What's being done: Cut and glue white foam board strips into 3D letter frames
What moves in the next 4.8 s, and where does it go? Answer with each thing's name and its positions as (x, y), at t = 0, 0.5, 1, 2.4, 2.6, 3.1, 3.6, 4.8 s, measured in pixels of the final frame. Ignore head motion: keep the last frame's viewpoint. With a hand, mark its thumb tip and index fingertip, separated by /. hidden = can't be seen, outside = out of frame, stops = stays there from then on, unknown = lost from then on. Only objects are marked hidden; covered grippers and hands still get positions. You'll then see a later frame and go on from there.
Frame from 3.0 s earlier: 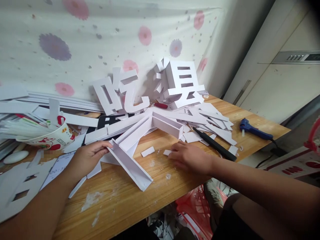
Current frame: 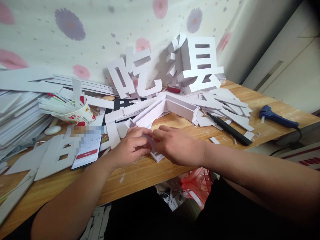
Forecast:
white foam board strip: hidden hidden hidden (204, 141) (197, 145) (165, 152) (160, 152) (160, 150)
left hand: (151, 149)/(151, 151) (148, 148)/(149, 151) (147, 146)/(151, 150) (198, 148)/(195, 152) (185, 149)/(184, 153) (152, 145)/(153, 147) (150, 146)/(151, 150) (152, 148)/(146, 155)
right hand: (159, 151)/(155, 151) (162, 150)/(158, 148) (202, 136)/(203, 136) (210, 151)/(204, 129) (207, 147)/(198, 138) (175, 147)/(172, 151) (170, 148)/(168, 150) (217, 121)/(218, 116)

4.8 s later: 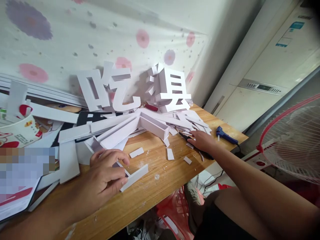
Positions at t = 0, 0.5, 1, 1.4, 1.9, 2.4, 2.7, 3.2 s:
white foam board strip: (134, 178) (134, 179) (134, 178) (134, 178) (134, 178) (139, 179) (152, 195) (151, 192)
black utility knife: (193, 142) (187, 178) (155, 208) (152, 207) (148, 211) (153, 217) (165, 230) (164, 220)
left hand: (123, 177)/(115, 188) (123, 177)/(117, 189) (124, 178)/(118, 190) (124, 177)/(118, 190) (123, 177)/(118, 190) (126, 187)/(121, 199) (139, 200)/(134, 214) (138, 199)/(136, 211)
right hand: (188, 140)/(189, 136) (179, 154)/(173, 155) (150, 202)/(144, 194) (147, 203)/(141, 202) (142, 207)/(140, 204) (150, 220)/(144, 210) (164, 237)/(156, 221) (168, 233)/(166, 228)

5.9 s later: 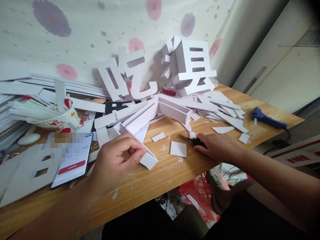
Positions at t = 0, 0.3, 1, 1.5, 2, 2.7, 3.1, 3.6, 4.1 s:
white foam board strip: (147, 160) (148, 159) (150, 159) (157, 149) (169, 161) (215, 172) (200, 151) (203, 153) (204, 153)
black utility knife: (198, 143) (196, 142) (213, 151) (213, 151) (213, 151) (199, 144) (224, 157) (219, 165) (217, 165)
left hand: (142, 148)/(143, 155) (141, 146)/(140, 154) (142, 148)/(140, 155) (143, 150)/(143, 156) (159, 169)/(161, 174) (225, 171)/(211, 170) (208, 156)/(202, 158) (209, 156)/(204, 158) (208, 155)/(208, 155)
right hand: (197, 146)/(200, 143) (195, 148)/(199, 143) (170, 167)/(160, 157) (164, 147)/(166, 147) (177, 168)/(180, 163) (203, 150)/(197, 139) (230, 166)/(221, 160) (214, 162)/(223, 165) (211, 159)/(220, 163)

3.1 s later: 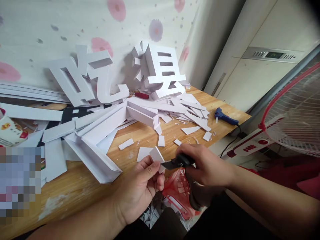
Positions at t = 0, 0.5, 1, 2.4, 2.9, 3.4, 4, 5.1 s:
white foam board strip: (158, 159) (159, 161) (159, 161) (162, 166) (162, 166) (171, 189) (160, 166) (161, 166)
black utility knife: (184, 161) (180, 169) (177, 169) (177, 175) (176, 168) (175, 146) (175, 163) (166, 137)
left hand: (164, 163)/(160, 165) (163, 164)/(161, 165) (162, 163)/(162, 162) (165, 167)/(166, 174) (169, 174)/(165, 183) (175, 186)/(173, 197) (166, 172)/(166, 179) (166, 167)/(163, 179)
right hand: (188, 168)/(179, 164) (175, 167)/(182, 169) (171, 165)/(180, 167) (171, 167)/(178, 170) (169, 159)/(177, 164) (175, 147)/(177, 148) (173, 163)/(178, 163) (168, 143)/(166, 138)

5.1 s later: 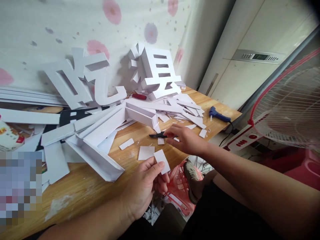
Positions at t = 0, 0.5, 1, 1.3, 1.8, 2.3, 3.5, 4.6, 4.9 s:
white foam board strip: (162, 161) (159, 158) (157, 154) (160, 158) (162, 161) (163, 162) (157, 156) (155, 153) (156, 153)
black utility knife: (164, 135) (169, 131) (173, 160) (173, 159) (171, 156) (171, 154) (163, 138) (175, 154) (172, 159)
left hand: (166, 161)/(164, 173) (164, 158)/(161, 164) (163, 159)/(160, 169) (164, 162)/(160, 173) (168, 164)/(164, 177) (167, 164)/(163, 177) (160, 155)/(158, 170) (159, 157)/(157, 162) (162, 158)/(157, 166)
right hand: (167, 141)/(164, 137) (174, 137)/(165, 129) (173, 158)/(172, 158) (173, 157)/(171, 156) (172, 152)/(170, 152) (170, 151)/(168, 150) (165, 143)/(164, 146) (172, 155)/(171, 156) (169, 157)/(168, 158)

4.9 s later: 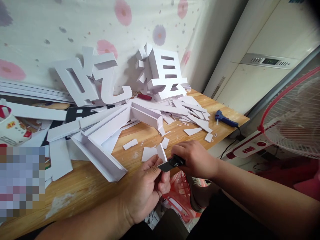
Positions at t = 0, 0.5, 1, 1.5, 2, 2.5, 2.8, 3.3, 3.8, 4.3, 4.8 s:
white foam board strip: (162, 155) (165, 157) (170, 168) (163, 158) (133, 171) (112, 165) (112, 171) (117, 172) (118, 171) (117, 174) (118, 174)
black utility knife: (176, 162) (177, 163) (178, 152) (169, 140) (178, 138) stops
left hand: (169, 161)/(163, 169) (171, 164)/(166, 175) (174, 167)/(169, 181) (168, 160)/(161, 169) (131, 171)/(131, 190) (105, 163)/(110, 168) (106, 164)/(108, 171) (110, 174)/(112, 180) (112, 174)/(111, 181) (112, 174)/(112, 182) (109, 173)/(116, 178)
right hand: (175, 161)/(173, 161) (173, 156)/(177, 159) (176, 149)/(177, 150) (163, 146)/(165, 137) (134, 177)/(132, 173) (113, 168)/(112, 169) (113, 173)/(112, 174) (119, 172)/(115, 173) (119, 173)/(114, 174) (119, 173)/(114, 177) (121, 172)/(119, 174)

